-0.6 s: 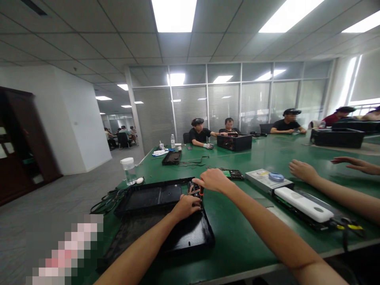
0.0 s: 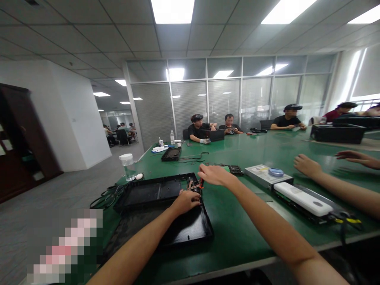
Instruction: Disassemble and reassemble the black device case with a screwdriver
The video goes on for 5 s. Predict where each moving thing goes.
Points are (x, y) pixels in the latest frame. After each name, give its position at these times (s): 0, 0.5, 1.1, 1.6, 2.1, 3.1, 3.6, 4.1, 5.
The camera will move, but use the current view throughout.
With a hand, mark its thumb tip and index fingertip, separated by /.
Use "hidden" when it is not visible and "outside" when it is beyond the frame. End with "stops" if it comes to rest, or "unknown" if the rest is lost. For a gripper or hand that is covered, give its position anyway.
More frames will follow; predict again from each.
orange and black screwdriver: (201, 184) (201, 183) (199, 183) (206, 184) (220, 166) (213, 235) (219, 202) (222, 180) (211, 190)
black case panel with small gold board: (163, 229) (163, 227) (163, 226) (162, 228) (164, 225) (167, 224) (168, 204) (169, 190) (169, 190)
black case panel with ribbon cables: (158, 192) (158, 192) (158, 192) (158, 192) (158, 192) (157, 190) (159, 202) (161, 225) (160, 229)
left hand: (200, 204)/(201, 199) (200, 204)/(201, 200) (200, 203)/(201, 199) (198, 204)/(201, 200) (203, 211)/(203, 208) (170, 199)/(171, 196) (169, 221)/(171, 218) (176, 242)/(174, 236) (185, 201)/(186, 202)
right hand: (197, 173)/(202, 174) (196, 173)/(202, 175) (195, 174)/(200, 174) (207, 173)/(211, 179) (229, 169)/(225, 170) (220, 243)/(216, 238) (209, 195)/(202, 185) (219, 184)/(216, 185) (207, 193)/(211, 200)

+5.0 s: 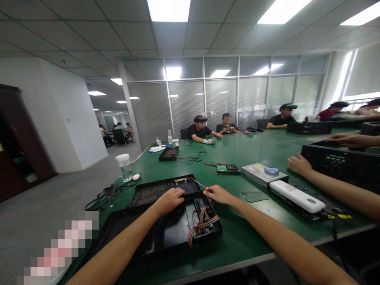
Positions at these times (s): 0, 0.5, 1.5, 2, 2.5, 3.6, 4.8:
orange and black screwdriver: (207, 189) (208, 185) (205, 178) (206, 188) (207, 188) (193, 181) (225, 161)
left hand: (182, 201)/(183, 202) (191, 197)/(194, 196) (190, 201)/(193, 203) stops
right hand: (204, 193)/(208, 199) (206, 188)/(208, 192) (214, 182)/(212, 179) (213, 179)/(213, 182) (212, 180)/(212, 183) (189, 174)/(194, 173) (227, 167)/(226, 167)

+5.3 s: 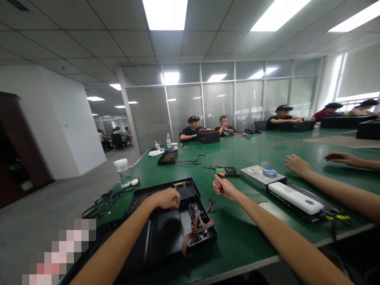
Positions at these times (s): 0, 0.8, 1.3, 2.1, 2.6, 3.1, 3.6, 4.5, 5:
orange and black screwdriver: (221, 176) (232, 264) (203, 214) (210, 189) (208, 191) (208, 191) (209, 190) (207, 185) (207, 187)
black case panel with small gold board: (164, 194) (165, 195) (164, 188) (160, 230) stops
black case panel with ribbon cables: (151, 237) (159, 242) (155, 220) (154, 195) stops
left hand: (177, 207)/(178, 208) (165, 208)/(167, 205) (163, 204)/(164, 201) (185, 223)/(187, 217) (192, 208)/(193, 212) (195, 203)/(198, 202) (196, 205)/(198, 207) stops
right hand: (216, 176)/(220, 186) (227, 256)/(224, 254) (202, 214)/(202, 210) (210, 191)/(206, 186) (208, 193)/(204, 188) (209, 193)/(204, 190) (209, 193)/(206, 192) (212, 177)/(213, 181) (211, 178)/(213, 183)

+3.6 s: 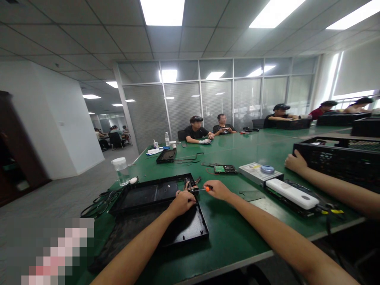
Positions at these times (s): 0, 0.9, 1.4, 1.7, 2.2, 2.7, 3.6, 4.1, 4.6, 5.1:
orange and black screwdriver: (207, 188) (205, 184) (205, 185) (204, 189) (205, 189) (205, 188) (197, 187) (204, 188) (214, 165) (206, 248)
left hand: (195, 203)/(196, 205) (194, 204)/(195, 204) (193, 205)/(193, 204) (194, 205)/(195, 201) (194, 205)/(196, 202) (194, 205)/(196, 202) (194, 205)/(195, 203) (193, 204)/(196, 201) (197, 210)/(197, 208) (166, 200)/(163, 200)
right hand: (207, 191)/(205, 190) (210, 175)/(211, 179) (209, 176)/(211, 181) (206, 180)/(208, 184) (206, 181)/(208, 184) (205, 183)/(206, 185) (197, 179)/(200, 181) (206, 177)/(212, 184) (218, 171)/(217, 173) (209, 241)/(204, 233)

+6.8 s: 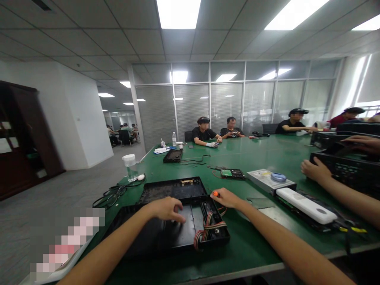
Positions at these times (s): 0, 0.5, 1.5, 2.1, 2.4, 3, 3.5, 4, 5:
orange and black screwdriver: (216, 194) (211, 192) (217, 189) (218, 190) (218, 189) (220, 189) (214, 192) (206, 190) (217, 187)
left hand: (182, 223)/(181, 213) (175, 204)/(181, 201) (201, 199)/(201, 202) (200, 201)/(203, 201) (201, 202)/(204, 204) stops
right hand: (212, 198)/(216, 202) (208, 196)/(212, 202) (212, 189)/(216, 195) (213, 191)/(217, 196) (214, 192)/(218, 196) (224, 176)/(224, 181) (219, 184)/(219, 187) (202, 183)/(207, 181) (222, 175)/(220, 182)

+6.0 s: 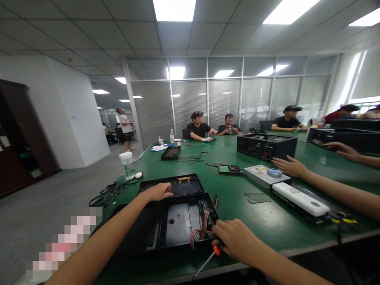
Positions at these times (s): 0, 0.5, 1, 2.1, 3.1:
orange and black screwdriver: (216, 250) (217, 237) (208, 197) (211, 188) (217, 184)
black case panel with small gold board: (170, 188) (169, 183) (164, 215) (167, 224) (164, 224)
black case panel with ribbon cables: (162, 227) (165, 222) (160, 188) (157, 192) (157, 192)
left hand: (173, 195)/(171, 194) (175, 195)/(177, 192) (170, 242)/(169, 244) (201, 207)/(200, 208) (200, 203)/(201, 204)
right hand: (218, 245)/(217, 238) (222, 233)/(218, 230) (208, 195)/(200, 188) (207, 191)/(202, 186) (213, 186)/(210, 186)

